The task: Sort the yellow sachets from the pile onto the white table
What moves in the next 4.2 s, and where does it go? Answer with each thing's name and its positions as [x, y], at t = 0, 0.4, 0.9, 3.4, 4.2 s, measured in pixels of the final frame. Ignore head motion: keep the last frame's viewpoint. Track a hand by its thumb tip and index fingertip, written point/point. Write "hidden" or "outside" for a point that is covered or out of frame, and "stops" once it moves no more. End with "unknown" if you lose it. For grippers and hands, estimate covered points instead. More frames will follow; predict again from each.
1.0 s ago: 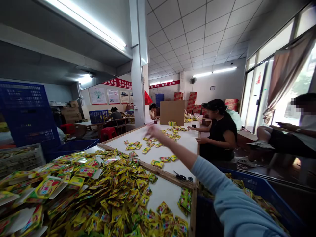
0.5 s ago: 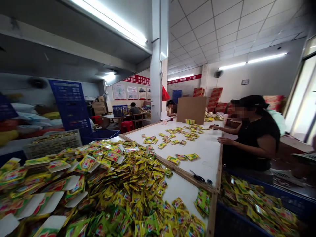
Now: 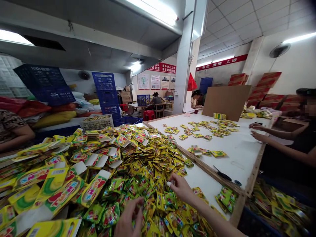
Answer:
yellow banana-print carton: [54, 229] [54, 229] [54, 229] [175, 190] hidden
left hand: [143, 206]/[145, 200] [140, 187]/[140, 186] [131, 214]/[136, 212] [156, 235]/[155, 213] [124, 215]/[127, 216]
right hand: [170, 184]/[168, 181] [170, 188]/[165, 191] [146, 208]/[140, 216] [187, 186]/[184, 186] [146, 209]/[148, 211]

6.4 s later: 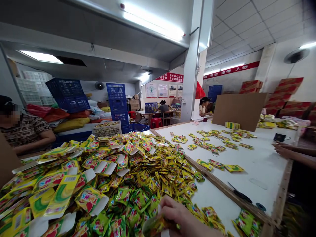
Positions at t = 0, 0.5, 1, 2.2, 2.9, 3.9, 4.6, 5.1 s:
yellow watermelon-print carton: [156, 225] [172, 221] [188, 216] hidden hidden hidden hidden hidden
yellow banana-print carton: outside outside outside outside outside outside [190, 169] hidden
bunch of yellow sachets: hidden hidden hidden [157, 228] [165, 226] outside hidden hidden

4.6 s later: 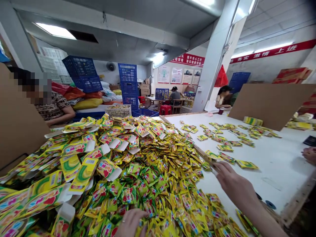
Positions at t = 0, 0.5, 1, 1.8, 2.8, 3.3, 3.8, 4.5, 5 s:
yellow fruit-print carton: [109, 169] [109, 169] [109, 169] [108, 171] outside outside hidden hidden hidden
yellow banana-print carton: hidden hidden hidden hidden [88, 187] [88, 187] [88, 187] [88, 187] [94, 182]
green sachet: hidden [161, 188] [156, 196] [167, 207] hidden hidden hidden hidden hidden
bunch of green and yellow sachets: hidden hidden hidden hidden hidden hidden hidden [144, 227] [164, 216]
right hand: [209, 177]/[203, 173] [165, 198]/[162, 197] [158, 194]/[160, 198] [173, 212]/[165, 211] [167, 235]/outside [197, 224]/[189, 228] [167, 183]/[168, 184] [148, 229]/[145, 205] [164, 218]/[160, 220]

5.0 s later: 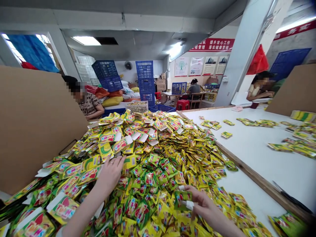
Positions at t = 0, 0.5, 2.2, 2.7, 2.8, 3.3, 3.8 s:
yellow banana-print carton: [124, 163] [157, 203] [174, 218] [183, 218] [196, 215] hidden hidden
left hand: [121, 169]/[127, 157] [153, 192]/[163, 188] unknown
right hand: [183, 201]/[179, 202] [173, 226]/[164, 221] [196, 225]/[174, 211] outside [213, 211]/[207, 215] [187, 184]/[183, 171] [198, 172]/[197, 178]

